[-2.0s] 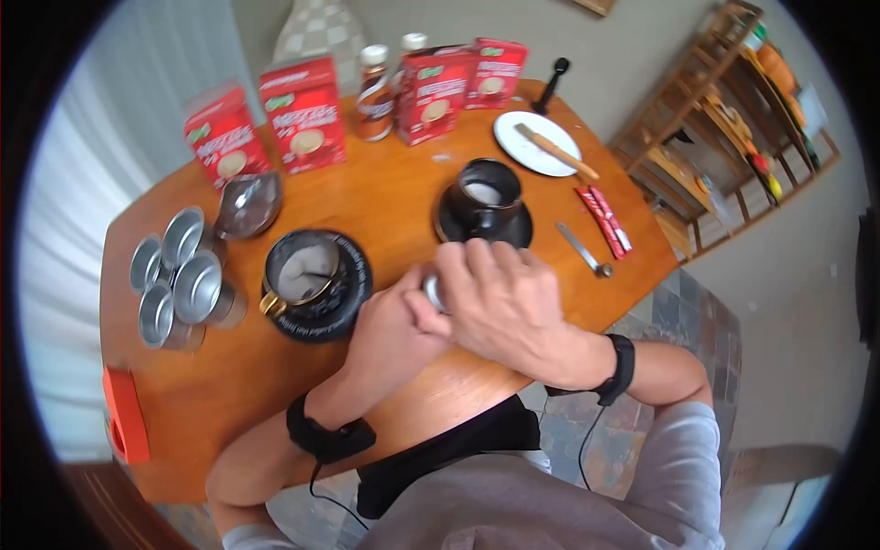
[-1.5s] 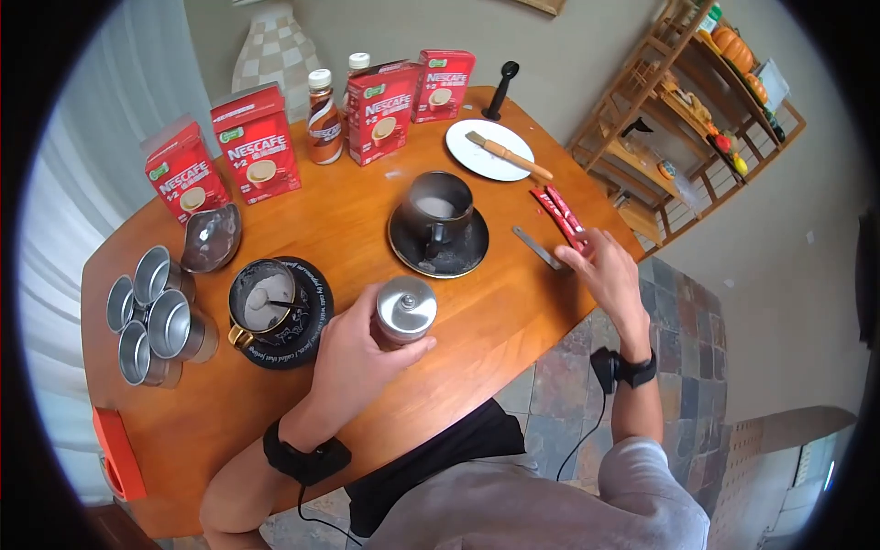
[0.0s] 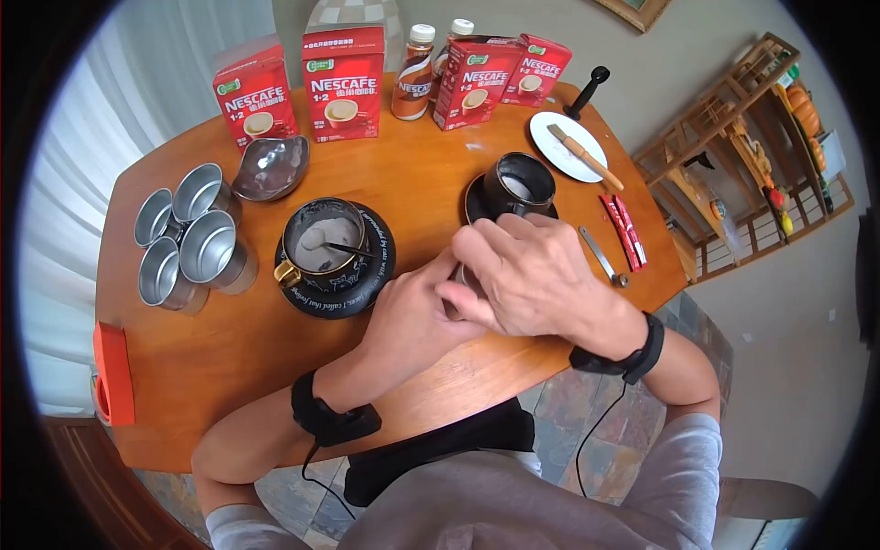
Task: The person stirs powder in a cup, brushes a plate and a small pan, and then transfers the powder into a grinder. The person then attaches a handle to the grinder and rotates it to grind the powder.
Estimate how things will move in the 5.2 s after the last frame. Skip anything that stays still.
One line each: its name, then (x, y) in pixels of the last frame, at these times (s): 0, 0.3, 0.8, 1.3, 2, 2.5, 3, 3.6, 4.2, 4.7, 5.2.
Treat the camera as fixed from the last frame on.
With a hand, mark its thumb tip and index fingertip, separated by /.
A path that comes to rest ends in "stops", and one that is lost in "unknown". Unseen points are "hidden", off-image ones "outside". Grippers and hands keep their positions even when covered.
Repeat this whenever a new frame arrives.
steel hand coffee grinder: (458, 286) (455, 291) (455, 278) (453, 288) (459, 274) (455, 268) (474, 282) (483, 280) stops
metal crank handle with dark knob: (601, 258) (601, 258) (601, 258) (601, 258) (601, 258) (601, 258) (603, 258) (642, 231) (545, 274) (544, 264) (539, 266)
right hand: (436, 290)/(483, 253) (438, 314)/(482, 266) (425, 291)/(478, 253) (443, 308)/(482, 258) (430, 270)/(487, 256) (429, 271)/(491, 255) (609, 286)/(627, 282) (656, 257)/(655, 250) (566, 290)/(554, 266) (565, 274)/(553, 248) (557, 270)/(538, 253)

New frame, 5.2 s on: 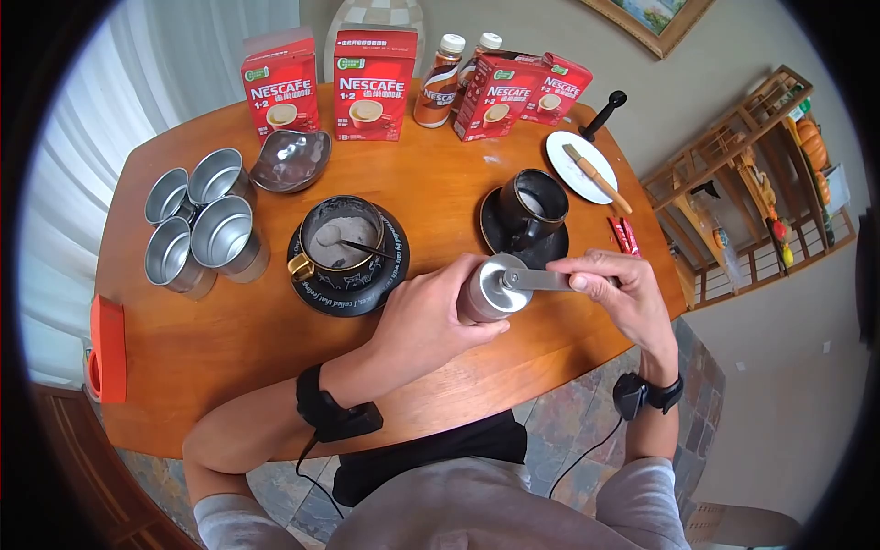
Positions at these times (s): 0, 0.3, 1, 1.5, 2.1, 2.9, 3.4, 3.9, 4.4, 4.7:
metal crank handle with dark knob: (550, 280) (546, 269) (536, 332) (516, 294) (491, 247) (534, 321) (538, 303) stops
left hand: (502, 330)/(481, 273) (503, 330)/(482, 273) (510, 332)/(492, 281) (505, 331)/(495, 279) (507, 327)/(494, 277) (506, 321)/(489, 273) (505, 323)/(481, 259) (431, 326)/(434, 289) (428, 318)/(433, 289) (426, 316)/(431, 291)
right hand: (568, 286)/(550, 268) (565, 262)/(547, 254) (522, 396)/(561, 398) (359, 312)/(386, 263) (428, 193)/(442, 186) (533, 366)/(568, 362) (539, 347)/(578, 342) (545, 343)/(583, 335) stops

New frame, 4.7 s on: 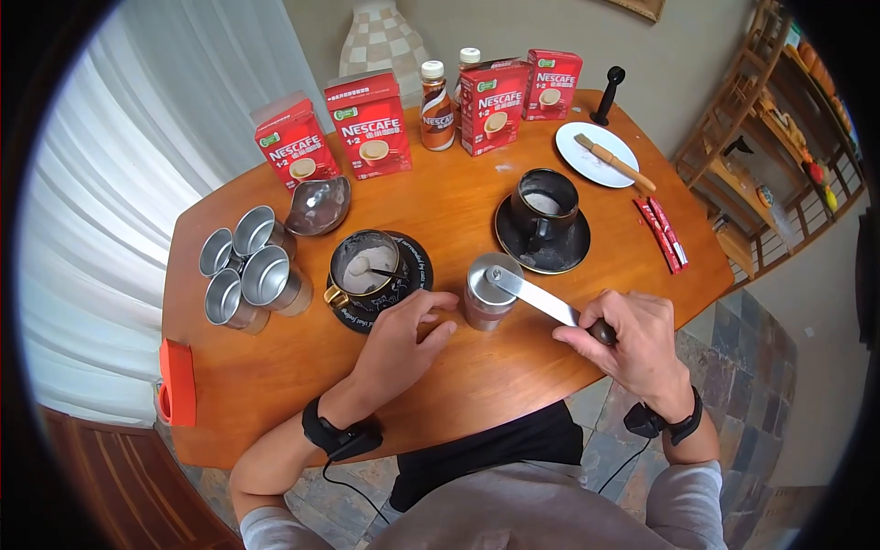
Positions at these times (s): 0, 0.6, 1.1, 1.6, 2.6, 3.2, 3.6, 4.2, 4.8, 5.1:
steel hand coffee grinder: (490, 291) (490, 291) (490, 291) (492, 278) (508, 283) (511, 286) (510, 283) (518, 261) (502, 281) (501, 281)
metal crank handle with dark knob: (542, 300) (542, 299) (543, 294) (541, 301) (555, 287) (485, 255) (559, 266) (542, 252) (524, 239) (546, 295)
gold-handled black cup with saucer and spoon: (373, 272) (371, 271) (352, 255) stops
left hand: (448, 325)/(451, 302) (438, 321)/(448, 307) (475, 332)/(461, 271) (520, 311)/(508, 267) (526, 311)/(512, 275) (528, 313)/(514, 271) (526, 312)/(511, 276) (517, 316)/(511, 285) (523, 308)/(505, 272) (522, 307)/(507, 270)
right hand: (553, 338)/(592, 326) (557, 335)/(593, 322) (556, 329)/(593, 312) (545, 351)/(586, 334) (582, 301)/(607, 299) (393, 207)/(425, 188) (575, 244)/(602, 240) (358, 350)/(391, 312) (521, 187)/(539, 185) (580, 331)/(599, 318)

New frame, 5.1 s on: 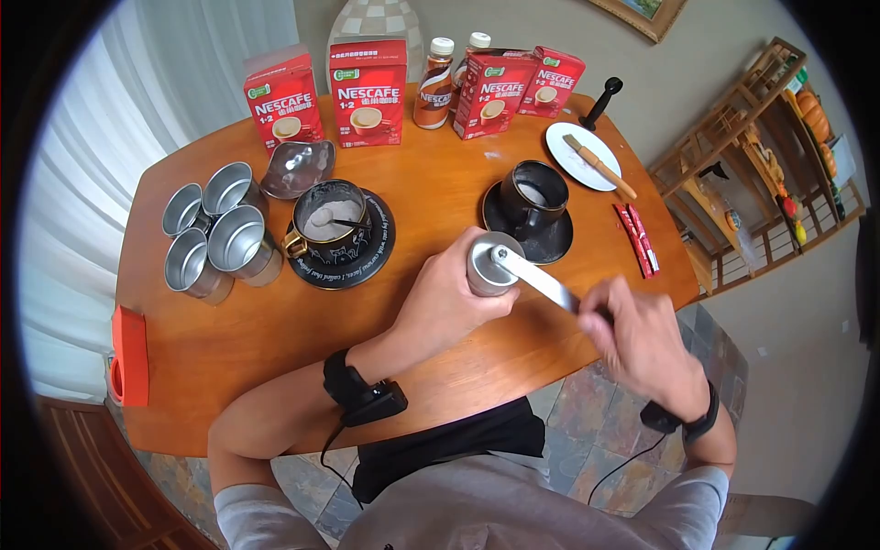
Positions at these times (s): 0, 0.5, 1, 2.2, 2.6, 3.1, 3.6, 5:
metal crank handle with dark knob: (543, 283) (499, 256) (523, 226) (482, 224) (543, 246) (505, 300) hidden (533, 287)
right hand: (576, 322)/(593, 310) (383, 357)/(407, 329) (530, 180)/(545, 173) (421, 170)/(443, 160) (568, 217)/(580, 219) (478, 383)/(519, 378) (345, 248)/(374, 220) (555, 322)/(561, 286)

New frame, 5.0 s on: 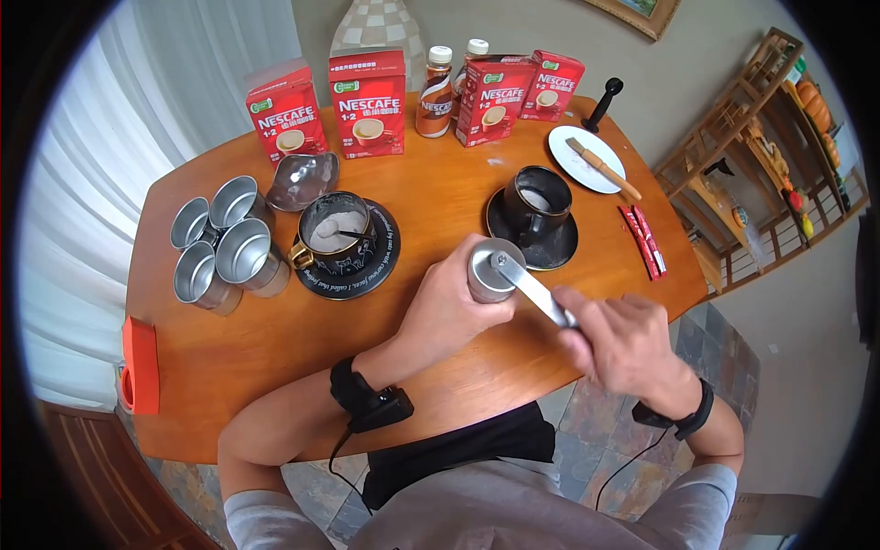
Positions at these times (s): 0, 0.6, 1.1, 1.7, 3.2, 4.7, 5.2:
steel hand coffee grinder: (494, 271) (496, 269) (499, 274) (504, 280) (500, 274) (495, 291) (501, 283)
metal crank handle with dark knob: (536, 293) (489, 283) (482, 241) (492, 238) (491, 292) hidden (491, 257)
left hand: (517, 300)/(502, 262) (517, 314)/(507, 284) (517, 299)/(501, 255) (525, 305)/(508, 264) (514, 307)/(511, 271) (516, 308)/(510, 268) (522, 307)/(504, 259)
right hand: (559, 328)/(564, 292) (414, 364)/(418, 338) (385, 182)/(420, 179) (429, 166)/(457, 168) (443, 372)/(444, 361) (363, 219)/(384, 205) (398, 184)/(424, 180)

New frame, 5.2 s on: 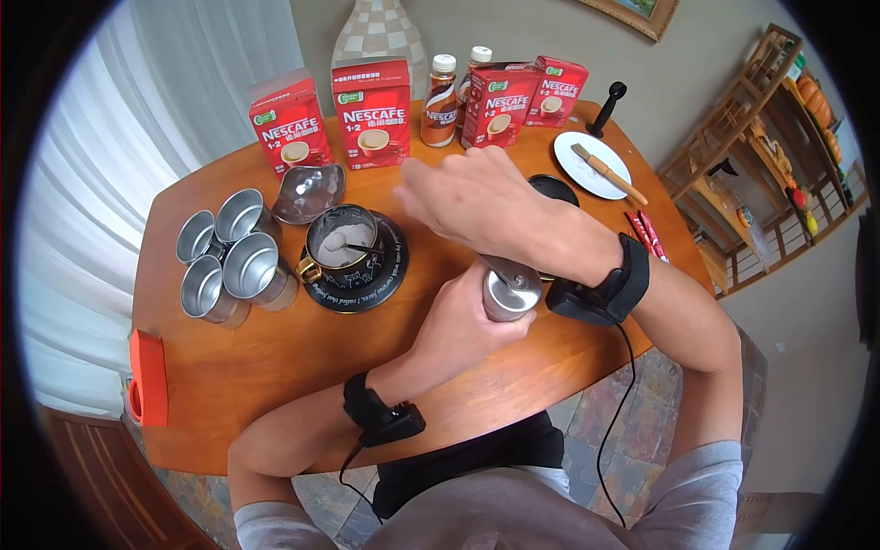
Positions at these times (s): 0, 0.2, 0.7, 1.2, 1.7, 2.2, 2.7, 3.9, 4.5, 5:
metal crank handle with dark knob: (500, 269) (502, 265) (501, 257) (503, 254) (503, 253) (513, 247) (524, 247) (532, 319) (519, 275) (509, 246)
left hand: (532, 318)/(513, 270) (531, 317)/(513, 271) (533, 317)/(515, 270) (533, 317)/(515, 266) (532, 315)/(514, 266) (532, 317)/(513, 279) (534, 316)/(513, 282) (529, 313)/(514, 281) (527, 328)/(517, 291) (532, 316)/(511, 278)
right hand: (406, 198)/(432, 193) (411, 194)/(437, 190) (425, 183)/(450, 179) (430, 178)/(459, 182) (440, 174)/(468, 179) (477, 167)/(500, 178) (516, 175)/(536, 189) (530, 390)/(530, 353) (373, 286)/(376, 263) (470, 170)/(488, 170)

